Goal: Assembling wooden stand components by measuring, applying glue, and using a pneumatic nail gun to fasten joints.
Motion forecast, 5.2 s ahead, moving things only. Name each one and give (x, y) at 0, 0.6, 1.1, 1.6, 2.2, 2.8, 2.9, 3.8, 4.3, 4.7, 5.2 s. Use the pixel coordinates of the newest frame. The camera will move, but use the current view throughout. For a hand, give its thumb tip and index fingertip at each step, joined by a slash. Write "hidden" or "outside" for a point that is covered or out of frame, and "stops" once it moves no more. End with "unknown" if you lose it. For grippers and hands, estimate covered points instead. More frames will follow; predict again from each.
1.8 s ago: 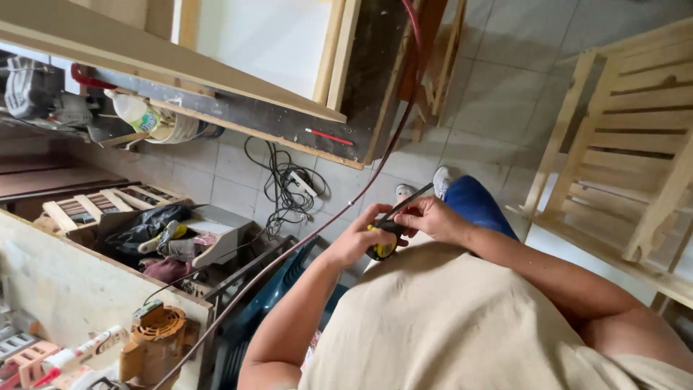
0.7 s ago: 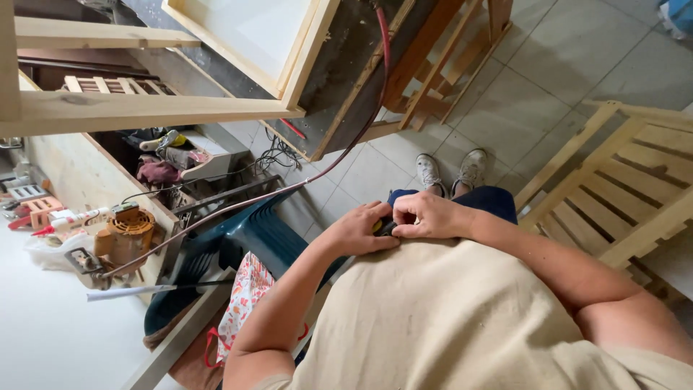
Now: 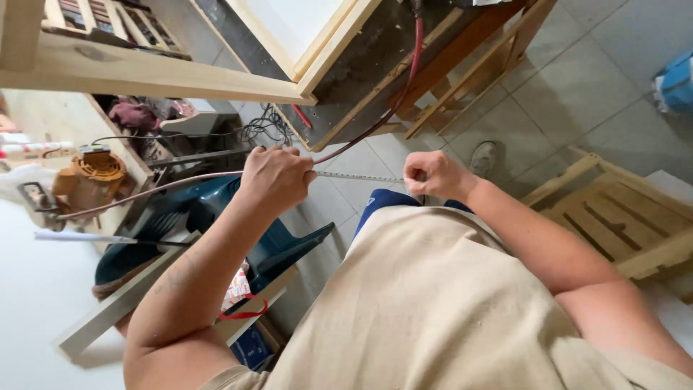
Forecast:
yellow and black tape measure: (295, 173) (205, 93) (223, 81) (369, 158) (208, 71) (212, 74) (202, 80) (250, 90) (291, 13) outside outside
left hand: (310, 171)/(305, 177) (250, 90)/(236, 96) (273, 88)/(259, 91) (385, 159)/(374, 168) (262, 92)/(251, 105) (262, 86)/(250, 100) (257, 89)/(242, 102) (264, 72)/(245, 81) (305, 15)/(294, 29) outside outside
right hand: (406, 184)/(410, 182) (473, 176)/(474, 169) (501, 187)/(500, 187) (401, 146)/(398, 154) (431, 155)/(431, 156) (458, 176)/(457, 175) (459, 176)/(459, 176) (459, 185)/(461, 187) (464, 177)/(469, 181) (436, 145)/(436, 144) (344, 85)/(343, 60)

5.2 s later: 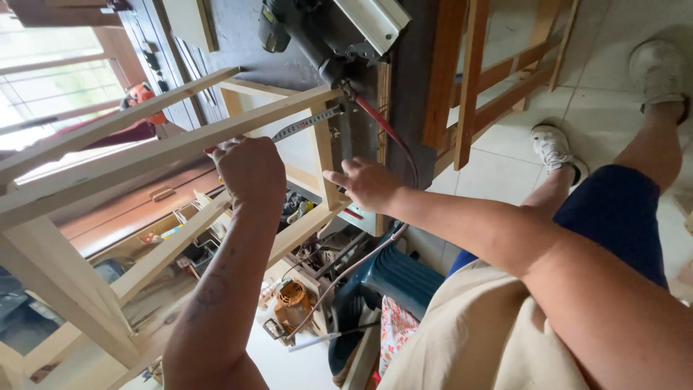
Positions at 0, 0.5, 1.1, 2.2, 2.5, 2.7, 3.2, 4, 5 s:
yellow and black tape measure: (244, 155) (242, 152) (256, 211) hidden hidden hidden hidden hidden (358, 186)
wooden tray with white bottom: (276, 130) (276, 130) (276, 130) (276, 130) (276, 130) (276, 130) (276, 130) (283, 151) (282, 173)
left hand: (262, 159)/(251, 159) (256, 160)/(250, 155) (278, 198)/(271, 213) (349, 165)/(331, 162) (344, 168)/(326, 161) (347, 165)/(328, 155) (342, 166)/(329, 151) (335, 164)/(321, 152) (332, 154)/(328, 162)
right hand: (348, 191)/(331, 176) (341, 162)/(318, 159) (347, 158)/(320, 158) (359, 148)/(332, 148) (336, 121)/(334, 112) (337, 91)/(305, 65) (326, 101)/(298, 103) (316, 99)/(301, 124) (315, 101)/(325, 125)

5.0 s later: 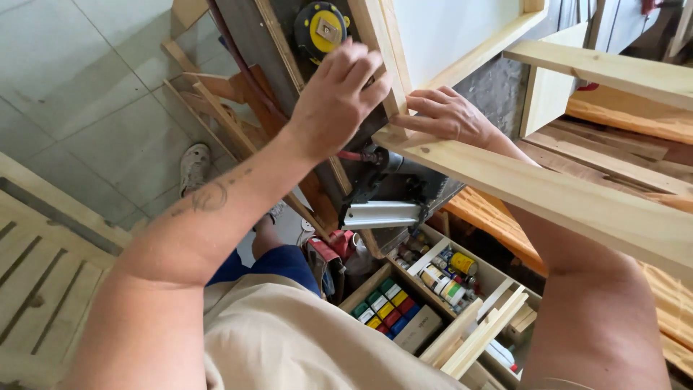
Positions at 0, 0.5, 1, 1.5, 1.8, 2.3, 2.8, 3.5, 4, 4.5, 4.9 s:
yellow and black tape measure: (323, 29) (323, 29) (323, 29) (337, 87) (356, 108) (441, 100) (437, 81) (399, 133) (391, 132) (343, 101) (345, 89)
wooden tray with white bottom: (455, 27) (464, 32) (470, 23) (470, 22) (472, 34) stops
left hand: (378, 88)/(381, 77) (375, 143)/(371, 140) (335, 76)/(329, 39) (354, 111)/(334, 56) (378, 132)/(357, 88) (485, 100)/(443, 70) (439, 90)/(436, 49) (420, 152)/(399, 127) (407, 170)/(402, 108) (364, 119)/(336, 82) (367, 119)/(341, 67)
right hand: (407, 143)/(393, 118) (416, 150)/(390, 119) (412, 145)/(391, 115) (406, 129)/(391, 112) (436, 115)/(420, 85) (432, 120)/(431, 87) (450, 67)/(459, 56) (423, 135)/(422, 129) (423, 129)/(420, 120) (449, 125)/(449, 118) (432, 126)/(430, 119)

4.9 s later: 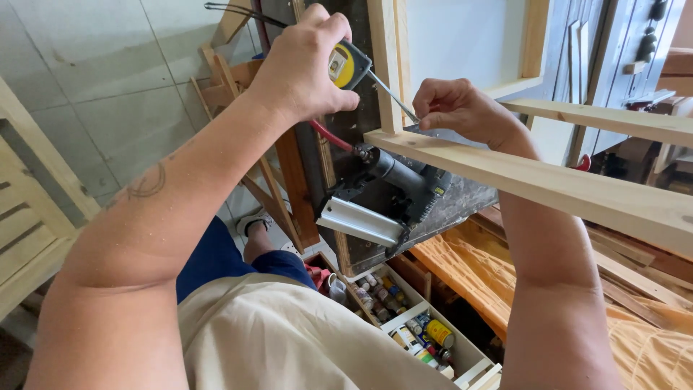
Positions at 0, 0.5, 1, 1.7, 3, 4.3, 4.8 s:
yellow and black tape measure: (345, 66) (376, 55) (382, 36) (371, 76) hidden (391, 81) (408, 88)
wooden tray with white bottom: (472, 36) (472, 36) (472, 36) (472, 36) (472, 36) (435, 43) (421, 43)
left hand: (360, 102)/(346, 42) (384, 78)/(380, 13) (367, 84)/(399, 63) (379, 97)/(363, 24) (362, 57)/(366, 53) (393, 73)/(419, 78) (394, 81)/(429, 81)
right hand: (421, 125)/(421, 121) (395, 135)/(399, 127) (422, 114)/(417, 111) (421, 111)/(416, 104) (409, 156)/(419, 107) (397, 125)/(418, 106) (407, 98)/(424, 74)

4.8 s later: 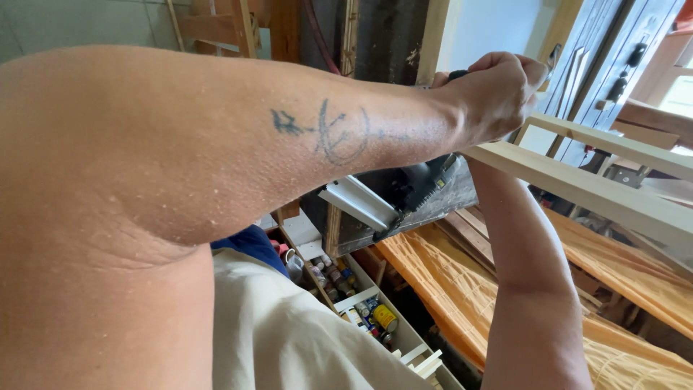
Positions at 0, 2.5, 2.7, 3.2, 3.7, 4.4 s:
yellow and black tape measure: (459, 77) hidden (556, 63) (561, 51) stops
wooden tray with white bottom: (500, 30) hidden (499, 2) outside stops
right hand: (471, 86)/(495, 65) (431, 130)/(461, 87) (439, 117)/(468, 72) (451, 146)/(471, 113) (457, 141)/(471, 112) (454, 141)/(460, 118)

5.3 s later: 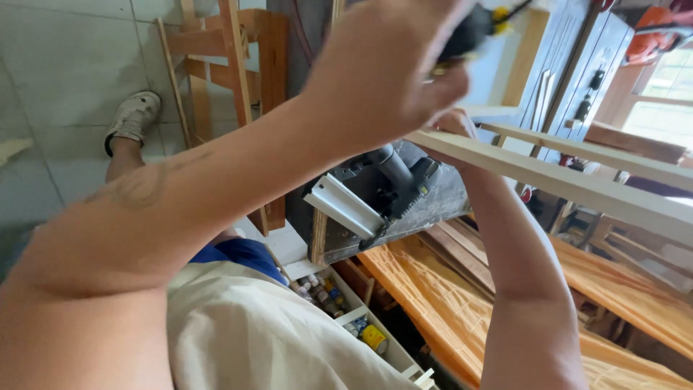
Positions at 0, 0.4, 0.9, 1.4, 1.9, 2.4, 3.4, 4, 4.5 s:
yellow and black tape measure: (463, 35) (429, 287) (415, 220) (409, 230) stops
pneumatic nail gun: (374, 187) (374, 187) (374, 187) (374, 187) (374, 187) (374, 187) (379, 186) (380, 192) (336, 250)
wooden tray with white bottom: (493, 60) (488, 77) (501, 74) (505, 33) (493, 22) (491, 31) (495, 38) (501, 79) (504, 84)
left hand: (463, 67)/(472, 16) (408, 290)/(436, 287) (418, 238)/(419, 235) (381, 108)/(376, 94) (424, 92)/(401, 74) (423, 85)/(404, 67) (401, 205)/(410, 192) (401, 177)/(403, 167) (337, 283)/(348, 238)
right hand: (400, 124)/(395, 108) (401, 136)/(404, 115) (401, 138)/(401, 113) (421, 132)/(408, 109) (424, 122)/(408, 108) (418, 128)/(406, 111) (412, 129)/(398, 111) (412, 141)/(405, 113) (407, 137)/(406, 115)

